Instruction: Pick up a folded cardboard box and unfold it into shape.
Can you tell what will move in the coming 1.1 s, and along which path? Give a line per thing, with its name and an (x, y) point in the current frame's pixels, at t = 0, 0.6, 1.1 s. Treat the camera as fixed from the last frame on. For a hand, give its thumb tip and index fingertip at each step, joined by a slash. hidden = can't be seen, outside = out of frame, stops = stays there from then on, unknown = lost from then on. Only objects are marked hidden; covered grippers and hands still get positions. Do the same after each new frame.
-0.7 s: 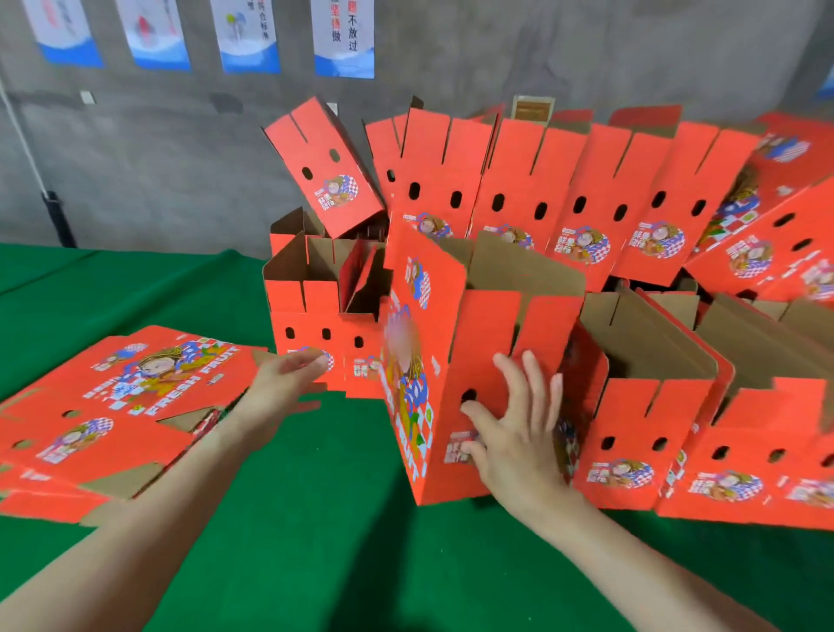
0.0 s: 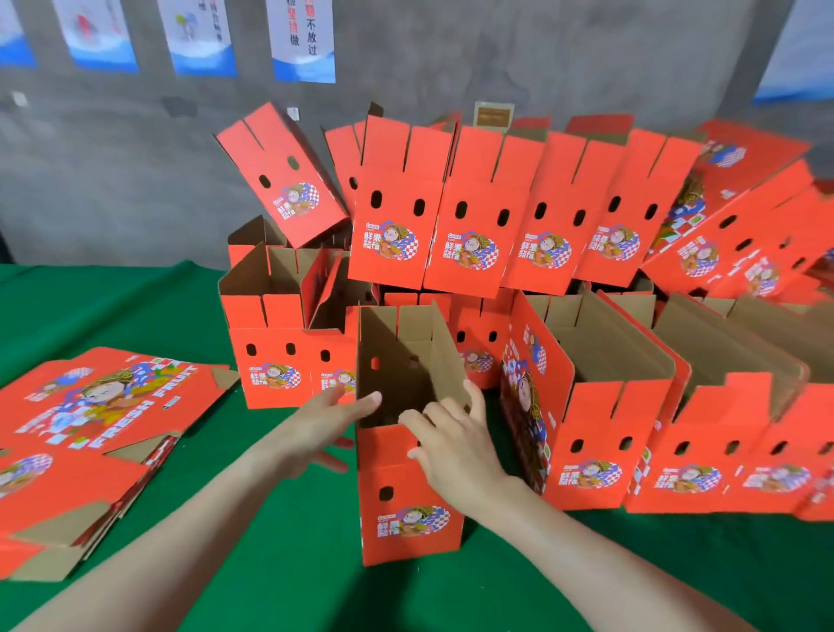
red cardboard fruit box: (409, 427) (516, 396) (519, 387)
left hand: (377, 392)/(357, 387) (467, 364)/(471, 358) (472, 345)/(477, 345)
right hand: (415, 453)/(404, 417) (529, 421)/(522, 389) (476, 437)/(461, 395)

